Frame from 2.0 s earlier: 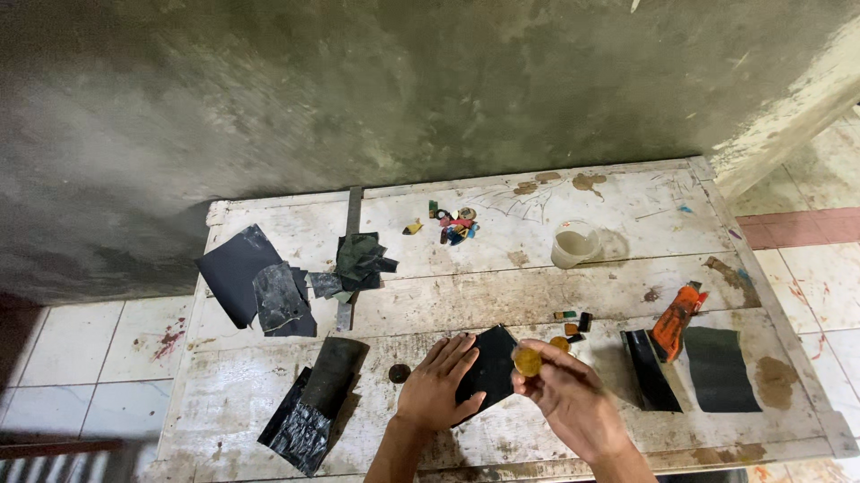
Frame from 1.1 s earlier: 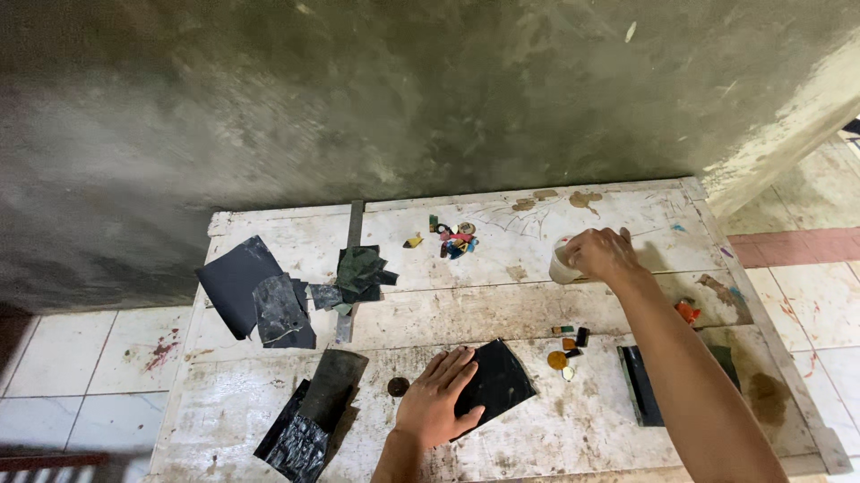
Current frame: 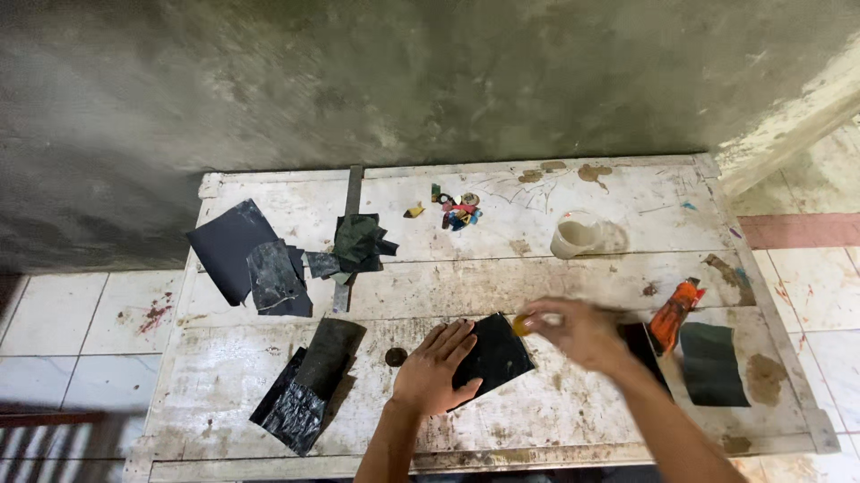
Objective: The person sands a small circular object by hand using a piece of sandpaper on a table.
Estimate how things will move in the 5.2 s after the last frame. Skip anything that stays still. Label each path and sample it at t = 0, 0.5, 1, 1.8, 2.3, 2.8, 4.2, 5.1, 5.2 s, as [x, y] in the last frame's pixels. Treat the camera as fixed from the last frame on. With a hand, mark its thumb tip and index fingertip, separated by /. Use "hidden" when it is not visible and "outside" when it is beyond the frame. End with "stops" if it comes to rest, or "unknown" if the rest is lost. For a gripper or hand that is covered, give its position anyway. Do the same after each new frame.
small amber disc: [521, 325] [489, 341] [493, 365] [497, 343] [493, 326] [493, 346] [475, 379] [495, 332] [496, 358]
left hand: [480, 378]/[476, 335] [480, 380]/[475, 337] [477, 381]/[473, 340] [478, 381]/[474, 341] [478, 382]/[474, 339] [480, 382]/[474, 339] [497, 463]/[457, 405] [475, 473]/[470, 399] [476, 475]/[470, 398]
right hand: [531, 324]/[522, 318] [505, 342]/[499, 329] [494, 375]/[492, 367] [497, 350]/[497, 346] [496, 330]/[493, 327] [493, 354]/[489, 343] [475, 383]/[468, 384] [494, 338]/[491, 333] [491, 365]/[490, 358]

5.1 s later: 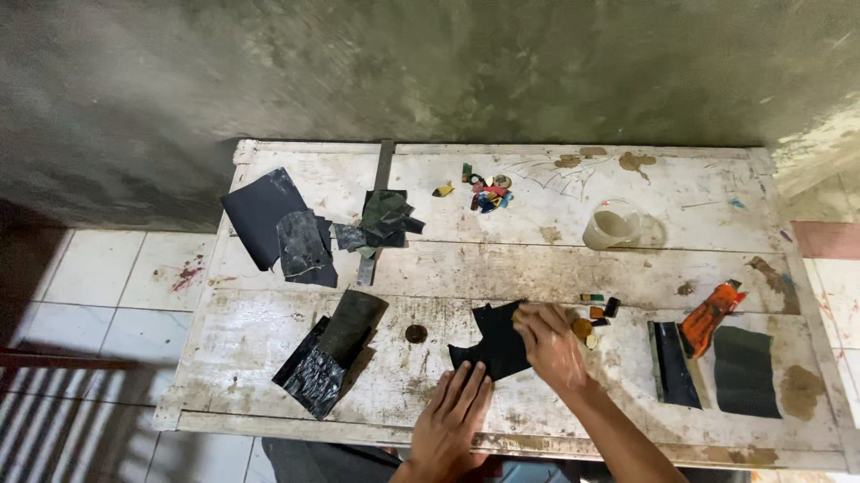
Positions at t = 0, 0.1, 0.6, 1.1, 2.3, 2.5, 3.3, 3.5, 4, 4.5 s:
small amber disc: [520, 317] [519, 343] [524, 318] [519, 318] [515, 325] [515, 322] [502, 367] [517, 321] [514, 354] [524, 358]
left hand: [490, 452]/[491, 380] [490, 454]/[491, 379] [504, 431]/[492, 379] [503, 447]/[491, 379] [502, 452]/[491, 381] [491, 458]/[490, 381] [500, 450]/[492, 381] [486, 459]/[491, 380] [491, 459]/[492, 380] [493, 454]/[492, 382]
right hand: [519, 323]/[517, 317] [514, 349]/[514, 342] [523, 320]/[520, 315] [518, 321]/[516, 321] [518, 329]/[509, 326] [512, 324]/[510, 327] [499, 376]/[497, 369] [518, 323]/[512, 322] [515, 354]/[504, 355] [525, 366]/[521, 361]

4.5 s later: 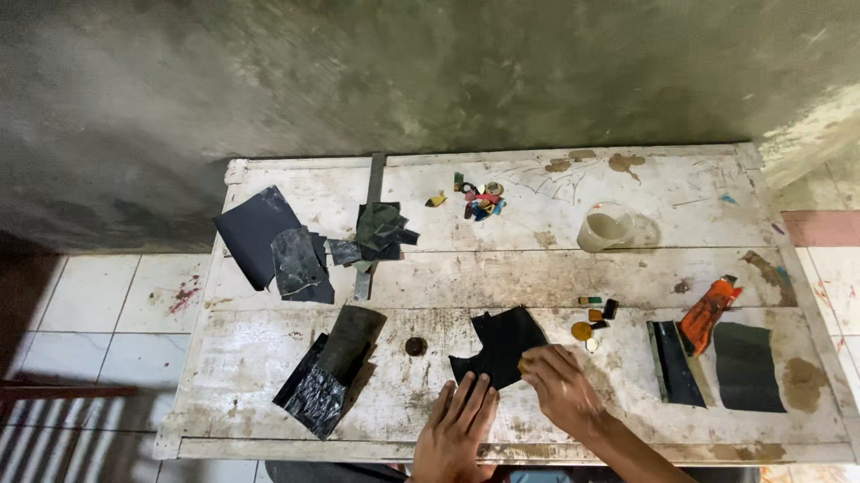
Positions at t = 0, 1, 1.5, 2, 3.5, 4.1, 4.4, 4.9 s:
small amber disc: [525, 365] [523, 318] [522, 320] [528, 365] [527, 318] [521, 327] [517, 360] [528, 328]
left hand: [499, 464]/[495, 391] [492, 467]/[495, 389] [507, 468]/[497, 387] [537, 431]/[506, 373] [541, 470]/[511, 378] stops
right hand: [527, 372]/[523, 368] [517, 321]/[516, 322] [522, 321]/[519, 325] [526, 368]/[523, 369] [582, 374]/[534, 306] [524, 332]/[518, 333] [520, 362]/[511, 359] [565, 369]/[539, 324]

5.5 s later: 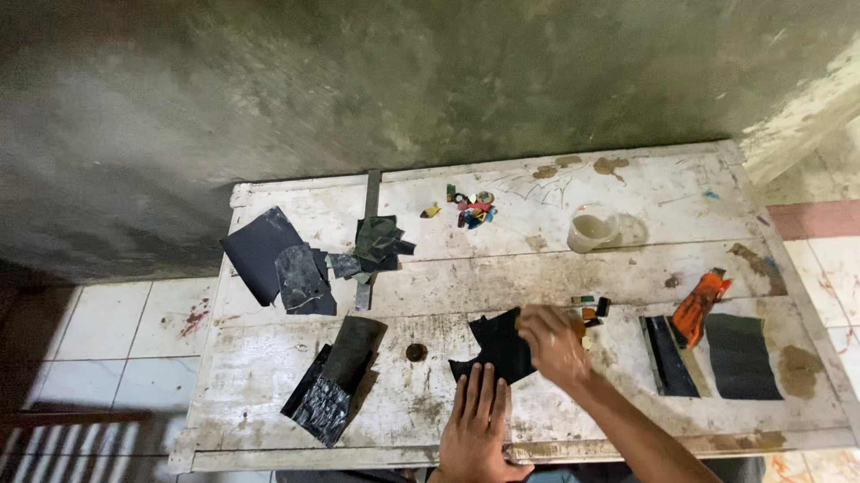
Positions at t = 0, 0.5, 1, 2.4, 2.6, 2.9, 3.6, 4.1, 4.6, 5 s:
small amber disc: [523, 323] [522, 317] [518, 347] [512, 321] [510, 327] [498, 339] [501, 348] [520, 367] [518, 344] [517, 314]
right hand: [542, 336]/[524, 328] [522, 324]/[520, 326] [521, 349]/[518, 354] [513, 327]/[505, 326] [509, 327]/[508, 335] [530, 362]/[502, 329] [500, 351]/[499, 356] [519, 369]/[517, 371] [520, 349]/[516, 355] [517, 319]/[517, 318]

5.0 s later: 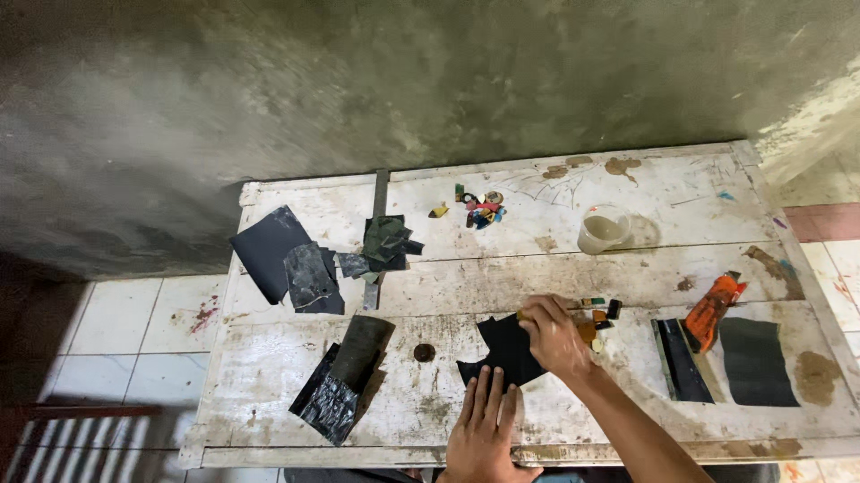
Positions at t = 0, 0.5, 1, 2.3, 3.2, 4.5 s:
small amber disc: [524, 315] [520, 338] [515, 369] [528, 361] [525, 316] [524, 319]
left hand: [546, 471]/[516, 387] [544, 471]/[514, 386] [540, 445]/[515, 385] [546, 473]/[516, 388] stops
right hand: [524, 320]/[524, 319] [526, 345]/[517, 348] [515, 371]/[512, 376] [527, 365]/[529, 370] [522, 319]/[524, 317] [524, 326]/[524, 326]

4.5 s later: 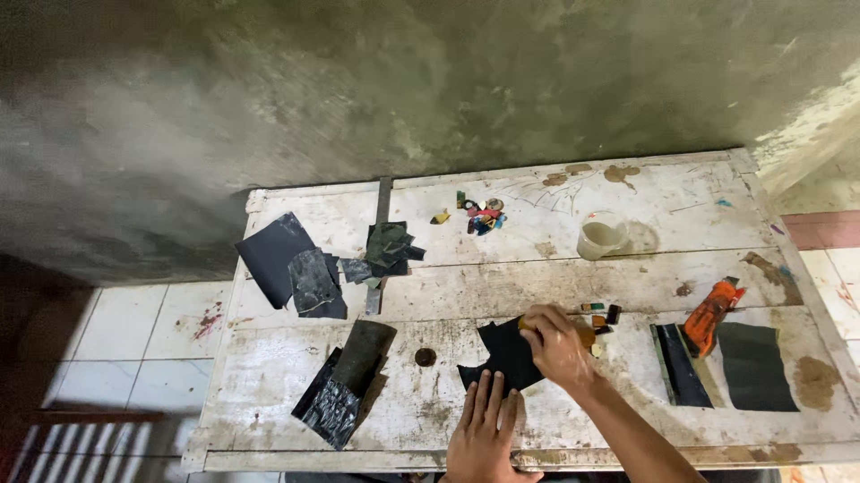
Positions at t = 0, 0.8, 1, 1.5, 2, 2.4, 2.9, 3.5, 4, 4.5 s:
small amber disc: [525, 323] [522, 357] [523, 359] [518, 376] [523, 333] [525, 332] [521, 362] [521, 371] [529, 375] [528, 360]
right hand: [525, 331]/[525, 330] [522, 360]/[522, 359] [522, 362]/[518, 366] [519, 377]/[513, 376] [521, 337]/[521, 339] [527, 336]/[523, 338] [539, 375]/[520, 363] [524, 371]/[519, 371] [535, 375]/[530, 378] [531, 365]/[523, 365]

